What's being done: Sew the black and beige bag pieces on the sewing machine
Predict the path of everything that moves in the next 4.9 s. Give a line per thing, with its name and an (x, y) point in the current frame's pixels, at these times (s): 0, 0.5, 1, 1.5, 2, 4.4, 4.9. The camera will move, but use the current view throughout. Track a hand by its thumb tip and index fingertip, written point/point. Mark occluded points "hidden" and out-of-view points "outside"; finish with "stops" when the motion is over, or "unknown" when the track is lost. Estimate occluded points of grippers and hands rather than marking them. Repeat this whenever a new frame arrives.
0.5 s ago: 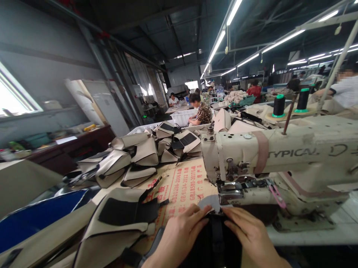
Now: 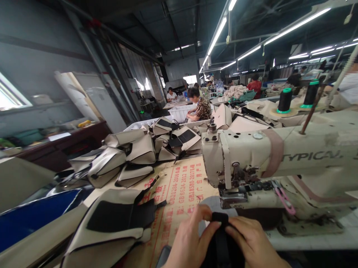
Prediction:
black and beige bag with buckle strap: (220, 246) (221, 240) (221, 238) (221, 238) (223, 245) (175, 218) (176, 218)
left hand: (215, 224)/(214, 223) (215, 231)/(226, 218) (214, 225)/(229, 218) (214, 219)/(225, 218) (219, 215)/(226, 218) (220, 199)/(217, 198) (215, 198)/(217, 198)
right hand: (228, 230)/(222, 229) (229, 225)/(225, 229) (231, 226)/(226, 224) (232, 222)/(224, 220) (230, 219)/(226, 222) unknown

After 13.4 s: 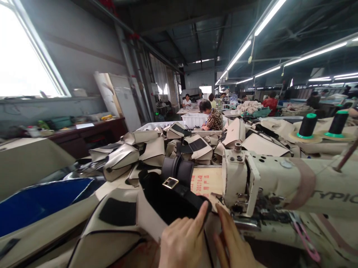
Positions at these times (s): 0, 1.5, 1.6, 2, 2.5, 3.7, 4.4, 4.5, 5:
black and beige bag with buckle strap: (173, 212) outside outside hidden hidden outside outside outside outside
left hand: (196, 217)/(202, 199) outside outside (229, 230)/(228, 224) (210, 232)/(207, 218) outside/(233, 266) (221, 255)/(241, 242) (222, 254)/(242, 247) (226, 253)/(238, 251)

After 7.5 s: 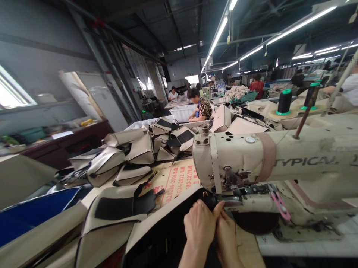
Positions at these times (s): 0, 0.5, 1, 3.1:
black and beige bag with buckle strap: (169, 234) (169, 228) (168, 227) (172, 233)
left hand: (220, 202)/(204, 209) (210, 198)/(207, 208) stops
right hand: (215, 207)/(209, 209) (217, 204)/(210, 204) (217, 202)/(212, 204) (251, 219)/(252, 230)

